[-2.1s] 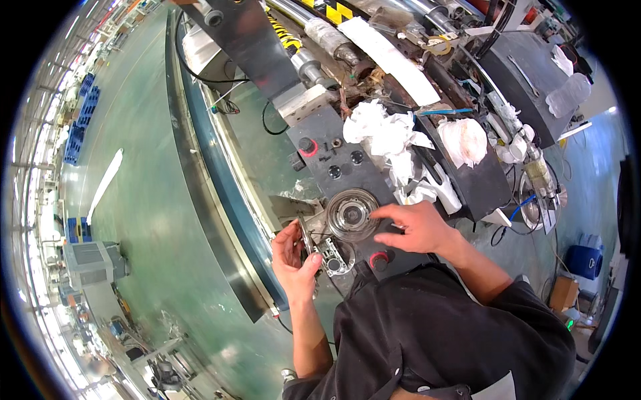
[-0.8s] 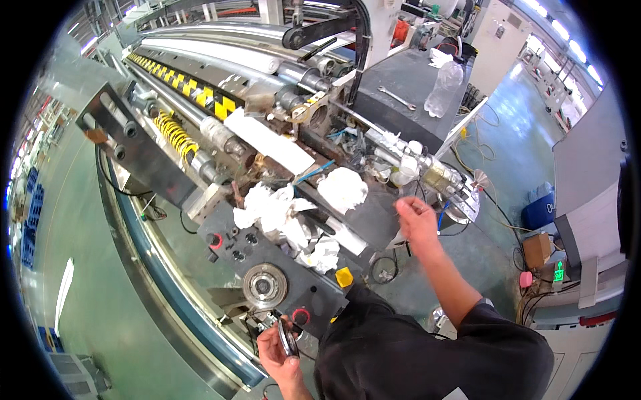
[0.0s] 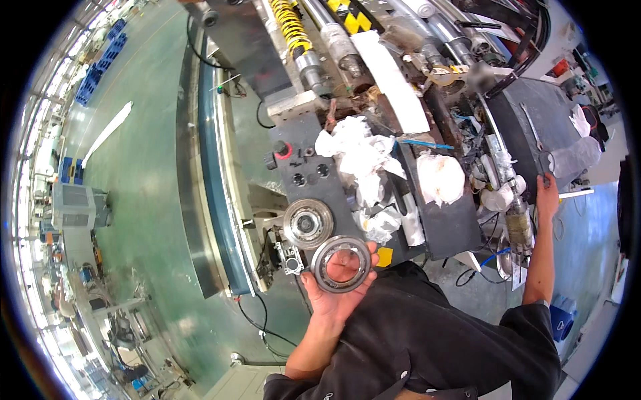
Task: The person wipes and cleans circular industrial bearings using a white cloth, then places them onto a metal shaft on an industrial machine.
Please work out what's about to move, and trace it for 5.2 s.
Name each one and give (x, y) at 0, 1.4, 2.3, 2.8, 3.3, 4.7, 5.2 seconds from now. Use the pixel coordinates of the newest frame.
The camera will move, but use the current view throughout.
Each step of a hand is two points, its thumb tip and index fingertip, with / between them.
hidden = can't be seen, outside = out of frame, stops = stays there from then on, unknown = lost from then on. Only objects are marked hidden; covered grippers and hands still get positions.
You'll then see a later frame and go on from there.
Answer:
steel bearing ring: (342, 264) (379, 250) (345, 253) (339, 263) stops
white wiping cloth: (412, 222) (412, 222) (412, 222) (412, 222) (412, 222) (408, 204) (406, 237)
left hand: (296, 278)/(350, 248) (351, 261)/(384, 230) (310, 274)/(348, 231) (305, 290)/(338, 236) (310, 285)/(343, 237) (298, 280)/(341, 246) (299, 283)/(339, 263)
right hand: (539, 177)/(545, 174) (528, 117)/(526, 110) (426, 223)/(425, 210) (420, 248)/(417, 240) (415, 240)/(414, 238) (418, 232)/(413, 228) (433, 229)/(423, 221)

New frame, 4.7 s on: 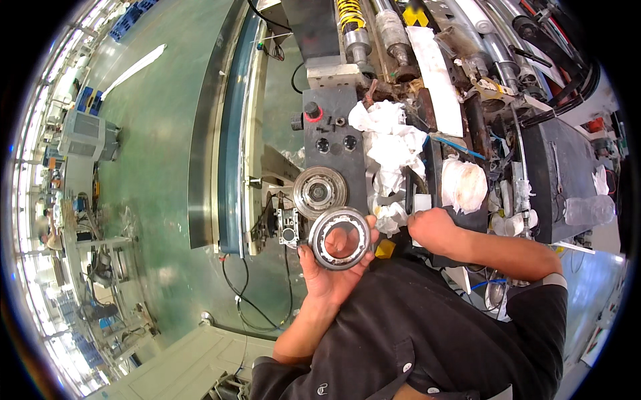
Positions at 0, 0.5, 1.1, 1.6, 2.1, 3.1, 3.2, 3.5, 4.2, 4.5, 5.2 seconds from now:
steel bearing ring: (340, 239) (341, 239) (319, 250) (362, 242) (367, 253) (360, 234) (360, 240) (366, 247) (391, 248) (401, 248) (385, 218)
white wiping cloth: (422, 204) (415, 234) (419, 241) (492, 214) (377, 226) (424, 197) (411, 204) (393, 211) (403, 215) (388, 210) (387, 216)
left hand: (293, 248)/(346, 224) (293, 252)/(340, 242) (273, 269)/(324, 230) (327, 250)/(363, 212) (364, 266)/(376, 220) (349, 259)/(349, 205) (353, 261)/(354, 209) (364, 269)/(371, 233) (390, 261)/(367, 210) (408, 261)/(383, 211) (402, 238)/(349, 183)
right hand: (423, 235)/(420, 229) (443, 234)/(435, 224) (428, 246)/(425, 238) (455, 274)/(455, 239) (370, 270)/(375, 250) (389, 221)/(385, 202) (380, 228)/(373, 210) (368, 234)/(360, 224) (386, 248)/(369, 223) (396, 207)/(374, 198) (400, 206)/(386, 198)

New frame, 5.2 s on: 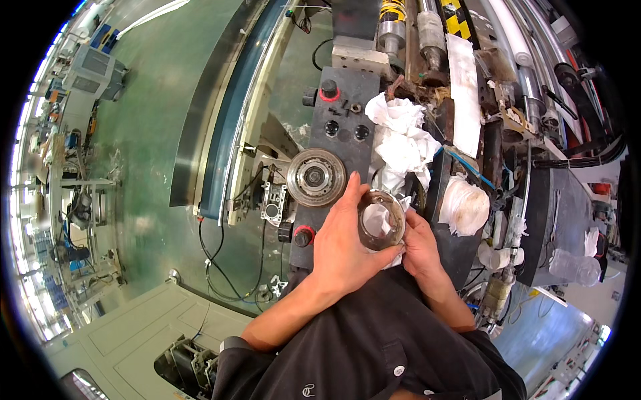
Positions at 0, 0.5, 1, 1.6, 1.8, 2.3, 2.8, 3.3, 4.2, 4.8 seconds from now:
steel bearing ring: (380, 220) (355, 210) (353, 215) (357, 234) (374, 217) (415, 239) (407, 212) (390, 192) (417, 235) (424, 212)
white wiping cloth: (386, 222) (405, 225) (406, 223) (370, 234) (387, 224) (417, 241) (380, 233) (390, 210) (397, 251) (418, 238)
left hand: (393, 245)/(352, 176) (334, 216)/(356, 178) (323, 221)/(346, 174) (375, 276)/(319, 182) (375, 253)/(324, 176) (392, 238)/(392, 219) (345, 205)/(379, 210) (396, 228)/(378, 203) (400, 237)/(391, 232) (395, 210)/(408, 202)
right hand: (397, 212)/(384, 199) (430, 199)/(417, 189) (424, 211)/(430, 195) (379, 230)/(363, 224) (390, 229)/(389, 213) (437, 233)/(412, 210) (425, 222)/(416, 209) (407, 213)/(391, 197) (408, 239)/(418, 241) (450, 216)/(436, 214)

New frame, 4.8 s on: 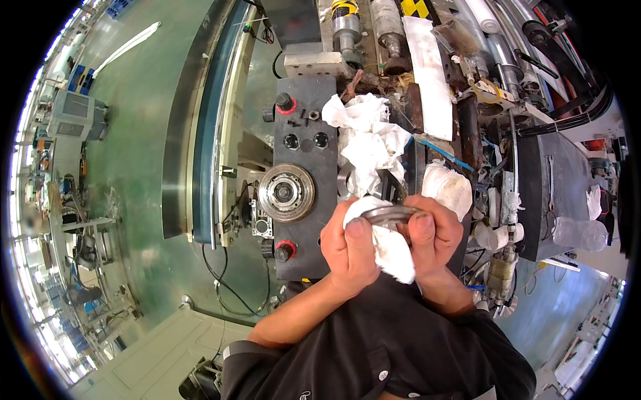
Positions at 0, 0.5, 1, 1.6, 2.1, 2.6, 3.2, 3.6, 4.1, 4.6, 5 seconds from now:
steel bearing ring: (389, 215) (386, 227) (400, 219) (409, 231) (415, 210) (414, 211) (394, 198) (399, 193) (382, 199) (376, 174) (364, 210)
white wiping cloth: (386, 243) (380, 251) (395, 246) (396, 253) (399, 248) (400, 241) (378, 224) (389, 225) (369, 227) (377, 211) (346, 237)
left hand: (355, 220)/(372, 206) (377, 222)/(362, 221) (373, 229)/(373, 215) (400, 227)/(378, 224) (382, 233)/(381, 210) (401, 214)/(380, 215) (376, 204)/(362, 205) (376, 195)/(369, 201) (359, 193)/(347, 199) (350, 200)/(355, 189) (347, 199)/(345, 203)
right hand: (417, 216)/(405, 214) (383, 212)/(390, 229) (447, 184)/(402, 217) (415, 192)/(401, 217) (456, 176)/(421, 187) (431, 170)/(406, 188) (425, 172)/(392, 191) (423, 161)/(390, 173) (386, 166)/(372, 200) (416, 147)/(397, 174) (367, 167)/(354, 202)

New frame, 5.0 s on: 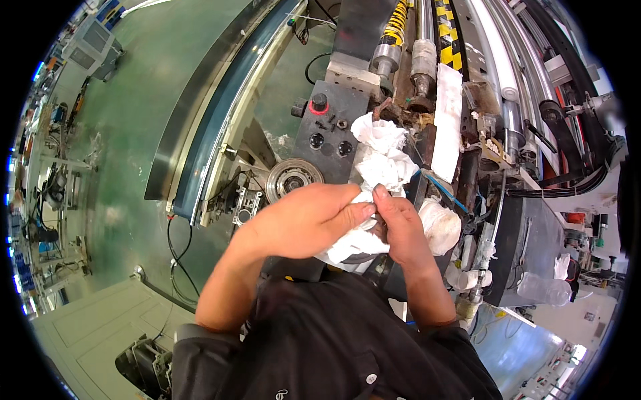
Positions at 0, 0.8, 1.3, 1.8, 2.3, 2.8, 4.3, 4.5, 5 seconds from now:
steel bearing ring: (379, 220) (388, 210) (404, 210) (408, 212) (400, 198) (406, 209) (458, 190) (467, 211) (462, 221)
white wiping cloth: (359, 240) (376, 232) (400, 239) (396, 236) (390, 222) (399, 234) (375, 232) (383, 240) (378, 250)
left hand: (372, 205)/(362, 210) (376, 203)/(361, 205) (386, 220)/(381, 208) (397, 209)/(379, 211) (384, 199)/(373, 198) (391, 202)/(380, 208) (366, 207)/(364, 220) (384, 218)/(371, 228) (375, 221)/(370, 228)
right hand: (390, 183)/(369, 211) (399, 181)/(375, 209) (428, 192)/(408, 188) (426, 180)/(390, 188) (439, 185)/(405, 202) (429, 181)/(398, 200) (474, 175)/(464, 204) (454, 178)/(455, 207) (444, 183)/(447, 223)

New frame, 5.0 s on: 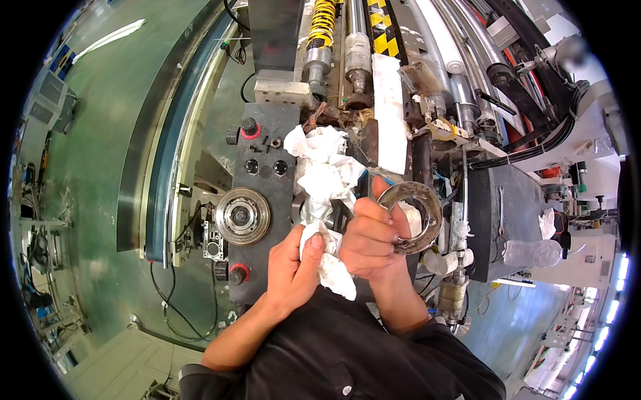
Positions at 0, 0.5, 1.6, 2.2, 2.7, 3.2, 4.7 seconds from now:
steel bearing ring: (410, 217) (379, 227) (357, 215) (318, 250) (319, 253) (319, 248) (386, 145)
white wiping cloth: (330, 263) (309, 247) (314, 242) (280, 225) (280, 230) (281, 228) (314, 248)
left hand: (318, 237)/(318, 243) (276, 229)/(300, 218) (313, 247)/(313, 222) (274, 244)/(289, 217) (293, 264)/(290, 225) (294, 257)/(288, 224) (321, 261)/(316, 253)
right hand: (381, 182)/(393, 223) (396, 185)/(378, 209) (396, 208)/(375, 216) (342, 255)/(340, 256) (344, 256)/(344, 255) (352, 248)/(338, 254) (397, 151)/(393, 166)

